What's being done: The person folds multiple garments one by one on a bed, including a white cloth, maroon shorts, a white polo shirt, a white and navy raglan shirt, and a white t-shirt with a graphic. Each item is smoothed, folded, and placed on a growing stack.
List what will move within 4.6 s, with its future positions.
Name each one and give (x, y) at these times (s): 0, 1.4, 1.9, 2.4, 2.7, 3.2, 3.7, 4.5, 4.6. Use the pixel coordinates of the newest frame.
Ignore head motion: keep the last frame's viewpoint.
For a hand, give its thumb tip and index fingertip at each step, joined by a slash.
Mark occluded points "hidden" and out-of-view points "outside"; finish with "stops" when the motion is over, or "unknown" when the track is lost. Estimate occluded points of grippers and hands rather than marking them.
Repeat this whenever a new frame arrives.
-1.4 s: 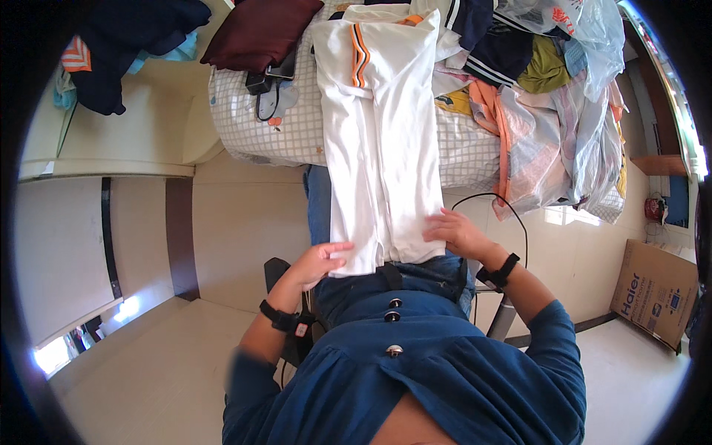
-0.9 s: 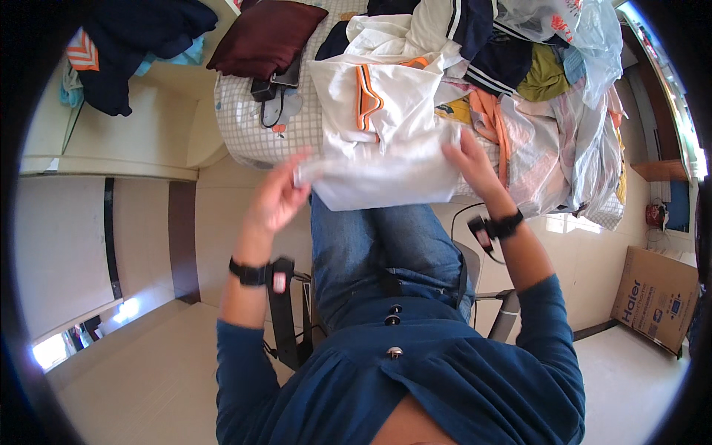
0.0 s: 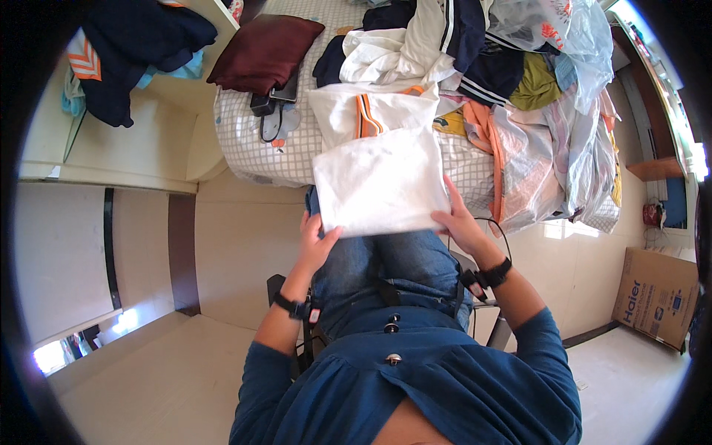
white polo shirt with orange trim: (380, 172) (380, 146) (382, 146) (380, 150) (375, 150) (389, 191) (397, 208) (351, 195) (352, 195)
left hand: (342, 233)/(334, 221) (332, 134)/(316, 119) (367, 156)/(367, 134) (338, 147)/(324, 140) (313, 172)/(312, 161) (373, 189)/(365, 174) (368, 189)/(356, 152) (328, 186)/(351, 173) (328, 188)/(349, 172)
right hand: (433, 216)/(441, 183) (426, 114)/(434, 106) (399, 141)/(400, 121) (427, 133)/(430, 130) (437, 121)/(424, 115) (388, 152)/(384, 149) (379, 164)/(377, 166) (359, 201)/(364, 189) (353, 203)/(358, 192)

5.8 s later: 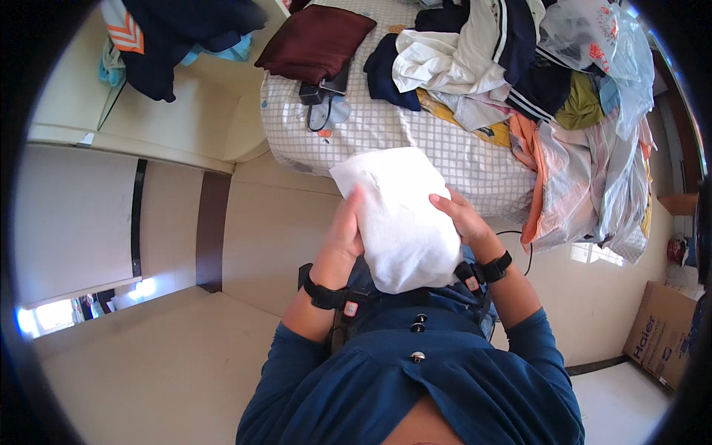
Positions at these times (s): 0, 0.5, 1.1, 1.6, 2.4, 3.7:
white polo shirt with orange trim: (400, 217) (357, 160) (331, 101) stops
white and navy raglan shirt: (497, 42) (497, 42) (503, 25) (491, 108) (480, 178) (441, 21)
left hand: (360, 187)/(385, 178) (319, 148)/(325, 141) (323, 119)/(289, 111) (447, 176)/(439, 152) (425, 239)/(436, 198) unknown
right hand: (432, 194)/(420, 186) (413, 183)/(408, 154) (504, 65)/(521, 70) (441, 226)/(446, 224) (463, 231)/(461, 216) unknown

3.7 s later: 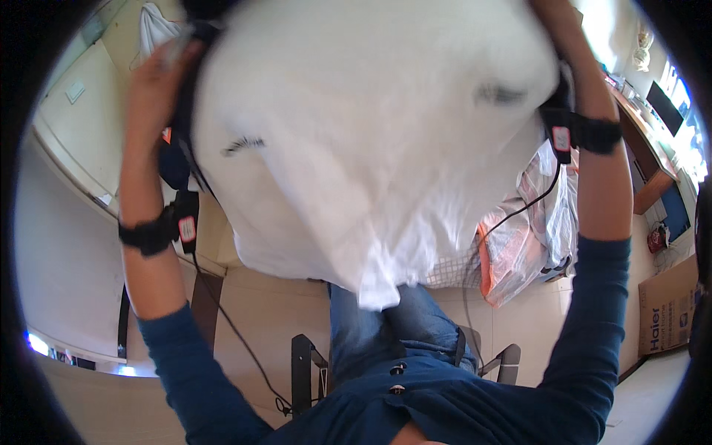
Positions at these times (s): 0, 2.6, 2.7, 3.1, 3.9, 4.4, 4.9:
white and navy raglan shirt: (373, 139) hidden (367, 203) (389, 232) (387, 223) (390, 230) (390, 210)

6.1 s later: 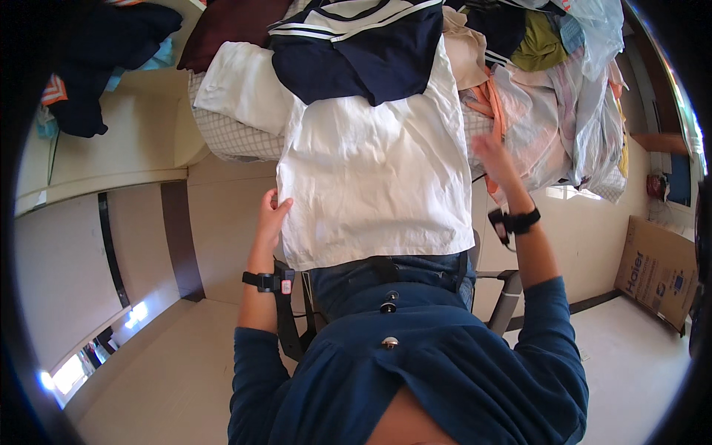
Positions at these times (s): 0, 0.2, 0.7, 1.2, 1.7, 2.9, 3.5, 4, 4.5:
white and navy raglan shirt: (374, 139) (373, 140) (380, 142) (376, 148) (377, 148) (364, 80) (368, 85) (365, 81) (370, 89)
left hand: (294, 199)/(284, 190) (295, 199)/(283, 182) (295, 227)/(289, 204) (311, 253)/(312, 225) (318, 271)/(308, 251) (241, 54)/(241, 50) (302, 86)/(290, 78) (278, 91)/(270, 89) (301, 143)/(288, 133)
right hand: (470, 145)/(471, 140) (462, 187)/(464, 182) (482, 202)/(484, 194) (457, 227)/(455, 210) (469, 248)/(470, 237) (465, 38)/(459, 40) (422, 54)/(441, 38) (438, 53)/(449, 53) (467, 132)/(476, 111)

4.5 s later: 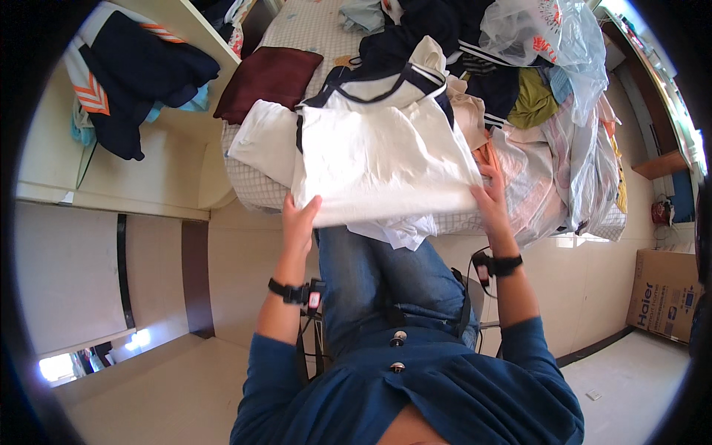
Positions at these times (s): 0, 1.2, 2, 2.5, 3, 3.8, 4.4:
white and navy raglan shirt: (384, 156) (389, 163) (391, 180) (423, 166) (429, 172) (267, 112) (273, 134)
white graphic t-shirt: (398, 231) (398, 231) (398, 231) (398, 231) (398, 231) (398, 231) (382, 143)
left hand: (322, 201)/(311, 191) (299, 174)/(301, 159) (337, 213)/(336, 213) (410, 202)/(411, 198) (412, 199)/(401, 183) (274, 148)/(264, 139) (316, 173)/(310, 153)
right hand: (468, 193)/(477, 172) (487, 155)/(479, 150) (433, 199)/(447, 192) (453, 199)/(430, 181) (461, 184)/(473, 177) (445, 177)/(442, 169) (395, 132)/(396, 122)

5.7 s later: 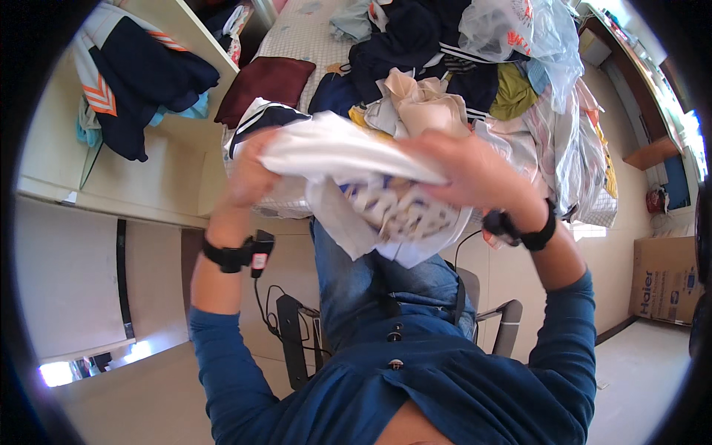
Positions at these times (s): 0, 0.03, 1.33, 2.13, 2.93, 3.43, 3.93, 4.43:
white graphic t-shirt: (373, 184) (371, 173) (328, 57) (352, 123) (345, 56) (310, 66) (269, 137) (335, 106)
left hand: (288, 170)/(293, 131) (273, 163)/(276, 122) (117, 54)/(144, 41) (207, 33)/(242, 27) unknown
right hand: (432, 191)/(408, 155) (441, 174)/(417, 138) unknown

